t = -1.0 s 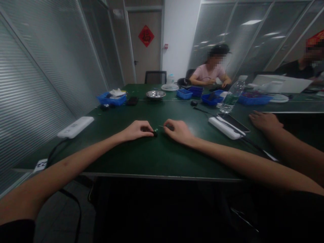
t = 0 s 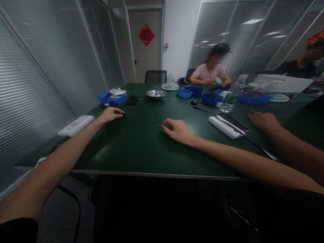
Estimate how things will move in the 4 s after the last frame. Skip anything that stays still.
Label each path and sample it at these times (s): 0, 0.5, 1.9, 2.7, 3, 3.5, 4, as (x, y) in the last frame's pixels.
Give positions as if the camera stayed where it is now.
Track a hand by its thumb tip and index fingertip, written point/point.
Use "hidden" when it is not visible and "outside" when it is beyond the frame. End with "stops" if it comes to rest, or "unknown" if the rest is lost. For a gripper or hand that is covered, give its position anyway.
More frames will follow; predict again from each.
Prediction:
small black object: (123, 115) (121, 115) (154, 133) (153, 129) (146, 127) (150, 136) (152, 137)
thin metal pick tool: (161, 126) (161, 126) (158, 131) (162, 126) stops
left hand: (123, 117)/(124, 114) (122, 116)/(123, 114) (153, 135)/(159, 132) (153, 130)/(156, 128) (145, 125)/(149, 125) (149, 135)/(155, 134) (150, 139)/(155, 138)
right hand: (164, 128)/(164, 127) (164, 129)/(164, 127) (161, 135)/(158, 132) (165, 128)/(165, 126) stops

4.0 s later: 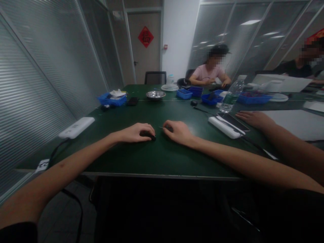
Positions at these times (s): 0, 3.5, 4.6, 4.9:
small black object: (152, 138) (115, 114) (154, 135) (154, 136)
thin metal pick tool: (162, 128) (156, 150) (159, 136) (160, 135)
left hand: (151, 140)/(156, 139) (116, 115)/(114, 114) (153, 137)/(159, 135) (152, 137)/(158, 135)
right hand: (164, 130)/(164, 128) (163, 155)/(155, 146) (163, 139)/(161, 137) (165, 139)/(163, 137)

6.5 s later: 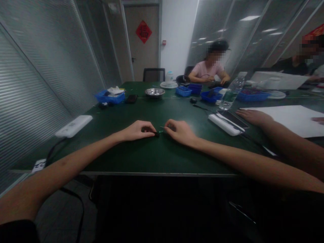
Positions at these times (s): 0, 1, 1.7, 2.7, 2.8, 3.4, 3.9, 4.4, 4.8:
small black object: (155, 134) (159, 135) (129, 116) (119, 114) (119, 114) (154, 134) (153, 133) (154, 134) (156, 135)
thin metal pick tool: (164, 127) (165, 125) (163, 126) (163, 127) (162, 128) (160, 132) (161, 133) (160, 133) (158, 134)
left hand: (154, 136)/(157, 133) (160, 139)/(163, 136) (128, 118)/(131, 114) (120, 116)/(121, 112) (120, 115)/(120, 113) (153, 136)/(158, 134) (153, 136)/(157, 133) (153, 137)/(159, 134) (155, 137)/(161, 135)
right hand: (166, 129)/(166, 128) (166, 127)/(166, 127) (166, 128)/(166, 128) (165, 129)/(165, 129) (166, 129)/(165, 129) (164, 135)/(162, 133) (165, 135)/(164, 134) (164, 136)/(163, 134) (163, 137)/(161, 135)

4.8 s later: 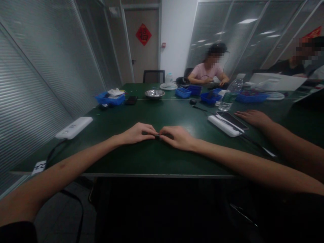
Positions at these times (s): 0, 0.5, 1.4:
small black object: (155, 137) (155, 136) (117, 113)
thin metal pick tool: (158, 136) (164, 128) (163, 129)
left hand: (154, 139)/(160, 137) (154, 137)/(156, 134) (117, 115)/(119, 113)
right hand: (162, 138)/(160, 136) (166, 129)/(166, 129) (166, 129)/(165, 130)

